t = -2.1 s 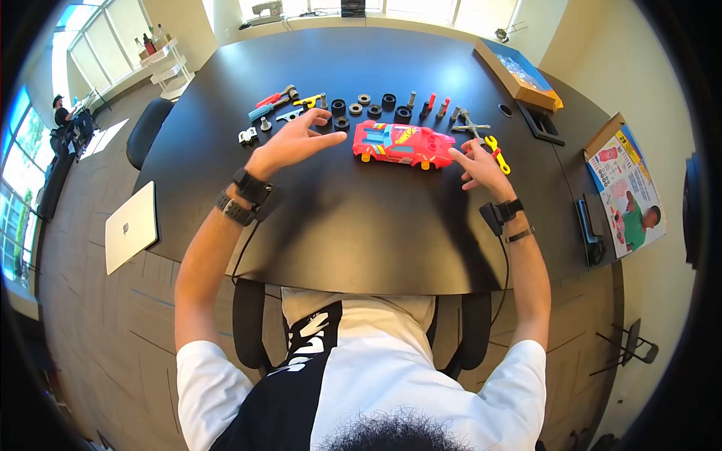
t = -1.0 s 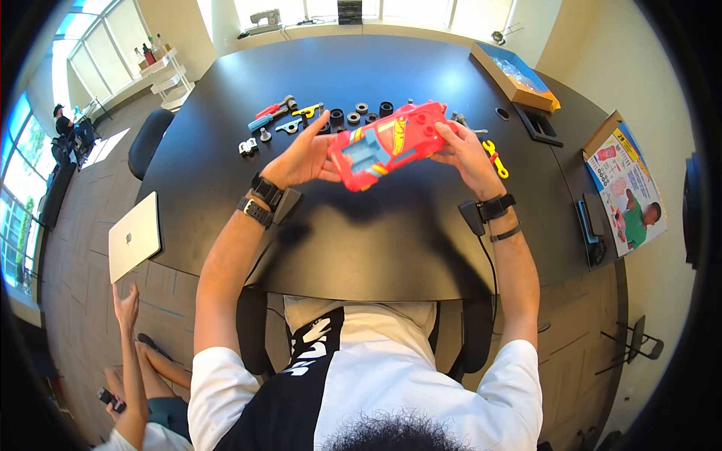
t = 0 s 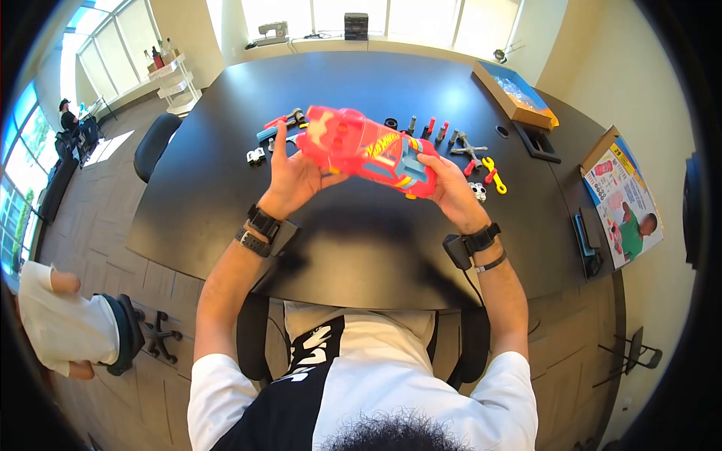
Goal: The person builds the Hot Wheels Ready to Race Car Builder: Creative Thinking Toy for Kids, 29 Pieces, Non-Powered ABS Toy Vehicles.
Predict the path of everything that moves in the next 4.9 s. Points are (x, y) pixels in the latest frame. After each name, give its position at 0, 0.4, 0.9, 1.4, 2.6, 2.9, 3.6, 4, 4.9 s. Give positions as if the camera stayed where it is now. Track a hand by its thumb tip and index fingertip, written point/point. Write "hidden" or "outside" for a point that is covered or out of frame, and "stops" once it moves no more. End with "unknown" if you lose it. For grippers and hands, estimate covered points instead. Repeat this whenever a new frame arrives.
red toy car body: (367, 151) (388, 180) (394, 139) (397, 125) (397, 108) (399, 101) (407, 95) (405, 96) (396, 96)
black toy tire: (329, 142) (329, 142) (329, 142) hidden (326, 146) (357, 100) (394, 108) (392, 110) (383, 111)
black wheel rim: (347, 145) (347, 145) (347, 145) (347, 145) (347, 145) (347, 145) (347, 142) (347, 141) (366, 101)
left hand: (282, 119)/(341, 127) (338, 202)/(361, 173) (386, 197)/(380, 146) (356, 161)/(357, 142) (329, 150)/(325, 138) (356, 105)/(353, 91) (367, 118)/(358, 116) (347, 143)/(347, 133) (366, 112)/(367, 83)
right hand: (423, 151)/(410, 149) (448, 126)/(425, 130) (418, 138)/(382, 137) (421, 125)/(394, 120) (422, 105)/(393, 106) (423, 100)/(394, 99) (432, 94)/(404, 91) (430, 94)/(402, 93) (424, 92)/(393, 93)

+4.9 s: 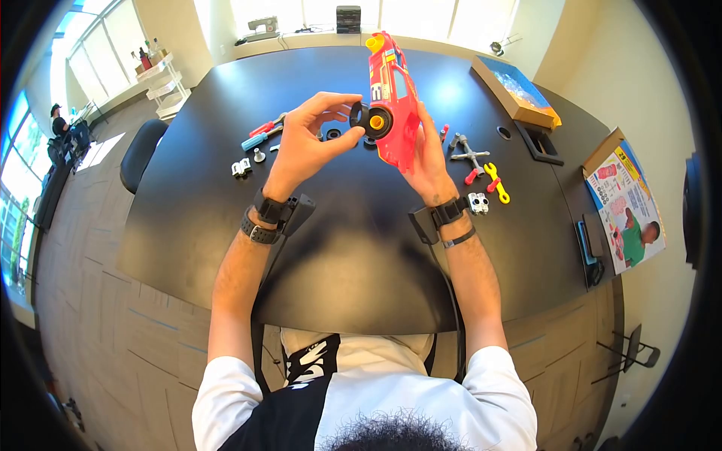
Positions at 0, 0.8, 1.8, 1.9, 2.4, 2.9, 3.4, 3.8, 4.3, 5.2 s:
red toy car body: (393, 104) (392, 100) (408, 93) (409, 92) (413, 91) (405, 96) (396, 99) (391, 99) stops
black toy tire: (378, 122) (378, 121) (388, 111) (390, 110) (394, 109) (386, 112) (380, 119) (374, 121) stops
black wheel rim: (358, 115) (372, 123) (386, 110) (387, 109) (390, 108) (383, 112) (375, 118) (370, 121) stops
black toy bolt: (300, 146) (300, 146) (300, 146) (300, 146) (303, 143) (343, 96) (365, 116) (365, 122) (366, 121) (360, 125)
left hand: (358, 127)/(359, 92) (377, 133)/(376, 101) (327, 100)/(322, 94) (319, 105)/(313, 99) (303, 137)/(294, 134) (335, 93)/(353, 83) (372, 120)/(372, 109) (370, 124)/(374, 94) (354, 121)/(362, 100) (351, 121)/(356, 101)
right hand: (425, 100)/(389, 99) (427, 98)/(387, 93) (439, 94)/(404, 88) (442, 95)/(406, 89) (445, 93)/(407, 85) (436, 95)/(403, 89) (430, 97)/(395, 90) (424, 97)/(388, 94) (423, 99)/(389, 95) unknown

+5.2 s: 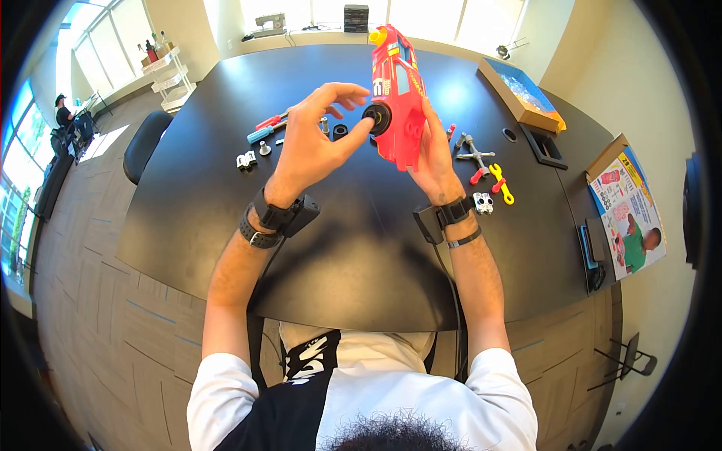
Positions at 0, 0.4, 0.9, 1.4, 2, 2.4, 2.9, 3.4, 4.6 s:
red toy car body: (398, 97) (396, 98) (398, 97) (397, 98) (412, 91) (410, 90) (411, 93) stops
black toy tire: (380, 118) (378, 119) (379, 118) (379, 120) (390, 107) (390, 110) (392, 112) (387, 118) (396, 121)
black wheel rim: (377, 118) (376, 119) (377, 118) (377, 120) (388, 107) (388, 110) (389, 112) (385, 118) (394, 121)
black toy bolt: (371, 117) (373, 118) (374, 116) (372, 118) (386, 105) (385, 108) (387, 111) (383, 117) (392, 120)
black toy tire: (341, 131) (341, 131) (341, 131) (341, 131) (341, 131) (341, 131) (341, 131) (342, 124) (385, 39)
left hand: (362, 114)/(367, 94) (357, 122)/(363, 101) (372, 117)/(365, 81) (370, 121)/(364, 92) (362, 134)/(342, 141) (328, 91)/(324, 94) (339, 135)/(337, 128) (342, 131)/(337, 127) (361, 127)/(360, 122)

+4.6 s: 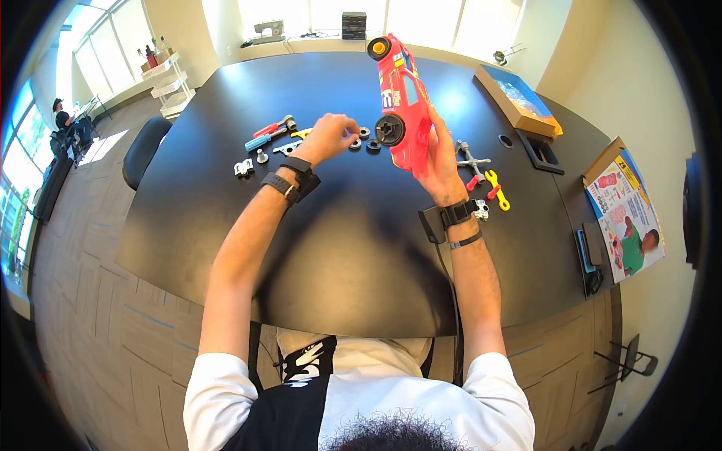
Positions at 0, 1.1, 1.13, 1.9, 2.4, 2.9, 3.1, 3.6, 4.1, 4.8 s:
red toy car body: (404, 106) (392, 113) (392, 112) (385, 114) (383, 114) (383, 114) (384, 114) (387, 112) (404, 104) (401, 107)
black toy tire: (390, 130) (381, 140) (379, 141) (375, 145) (375, 147) (376, 147) (378, 147) (380, 143) (395, 132) (392, 134)
black wheel rim: (388, 130) (378, 140) (377, 141) (373, 145) (372, 147) (374, 147) (375, 147) (378, 143) (393, 132) (390, 134)
black toy bolt: (386, 129) (376, 140) (374, 141) (370, 145) (370, 147) (372, 148) (373, 148) (376, 143) (391, 131) (388, 133)
black toy tire: (379, 48) (363, 58) (362, 57) (355, 59) (356, 62) (353, 59) (355, 59) (359, 57) (382, 46) (377, 47)
gray wheel rim: (355, 144) (343, 54) (345, 53) (352, 59) (354, 62) (351, 58) (352, 59) (356, 56) (380, 46) (375, 47)
gray toy bolt: (322, 137) (322, 137) (322, 137) (322, 137) (322, 137) (322, 137) (322, 137) (322, 137) (322, 137) (327, 109)
left hand: (356, 135)/(355, 130) (345, 61)/(342, 39) (346, 61)/(344, 39) (351, 69)/(353, 42) (344, 64)/(362, 44) (350, 61)/(350, 39) (350, 63)/(348, 45) (353, 72)/(354, 47) (331, 111)/(324, 96) (328, 106)/(329, 105)
right hand: (436, 104)/(402, 103) (423, 109)/(392, 107) (422, 110)/(391, 108) (416, 112)/(386, 109) (415, 110)/(383, 112) (414, 114)/(382, 114) (416, 111)/(383, 113) (420, 111)/(385, 113) (435, 106)/(399, 108) (434, 107)/(398, 108)

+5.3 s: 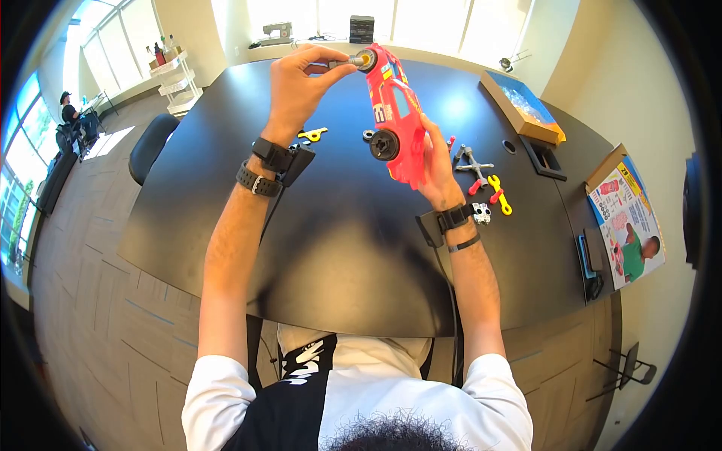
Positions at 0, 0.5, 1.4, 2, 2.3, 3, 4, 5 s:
red toy car body: (395, 115) (388, 116) (395, 115) (390, 117) (390, 116) (392, 115) (389, 118) (355, 119)
left hand: (348, 65)/(345, 50) (360, 69)/(361, 35) (361, 60)/(353, 59) (364, 66)/(357, 35) (354, 61)/(341, 43) (349, 66)/(345, 62) (353, 64)/(348, 53) (347, 94)/(363, 102)
right hand: (426, 114)/(396, 113) (420, 115)/(390, 114) (428, 110)/(397, 108) (422, 113)/(394, 112) (422, 114)/(393, 113) (425, 112)/(395, 112) (418, 115)/(392, 115) (407, 113)/(377, 114)

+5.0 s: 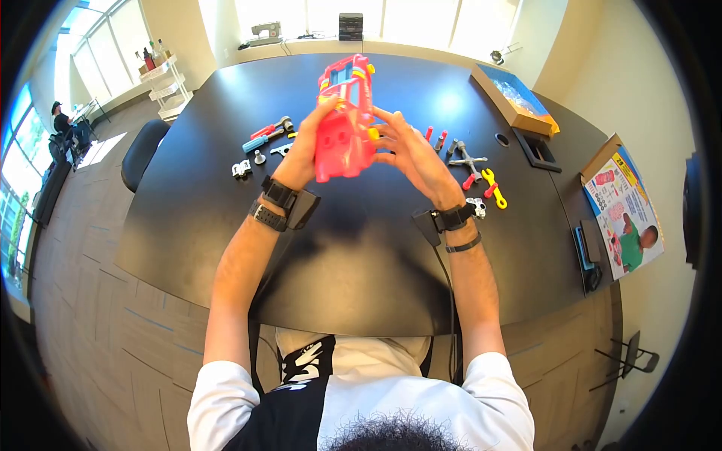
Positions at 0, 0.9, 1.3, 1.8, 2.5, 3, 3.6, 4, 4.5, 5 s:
red toy car body: (344, 118) (329, 124) (325, 121) (321, 119) (308, 110) stops
black toy tire: hidden (398, 158) (365, 127) (353, 128) (338, 121) (334, 119) (331, 121) (336, 128) (336, 130) (329, 131)
black wheel rim: hidden (366, 146) (366, 146) (366, 146) (366, 146) (371, 149) (355, 114) (333, 125) (327, 130) (327, 131)
left hand: (334, 94)/(351, 100) (312, 105)/(339, 114) (308, 105)/(335, 110) (304, 103)/(332, 103) (286, 94)/(314, 93) (280, 93)/(307, 92) (280, 93)/(309, 90) (283, 95)/(315, 92) stops
right hand: (396, 111)/(366, 112) (399, 163)/(401, 155) (372, 131)/(374, 127) (354, 133)/(360, 110) (365, 127)/(370, 134) (374, 149)/(369, 145) (359, 124)/(358, 102) (339, 138)/(330, 106) (335, 141)/(320, 112) (333, 136)/(325, 112)

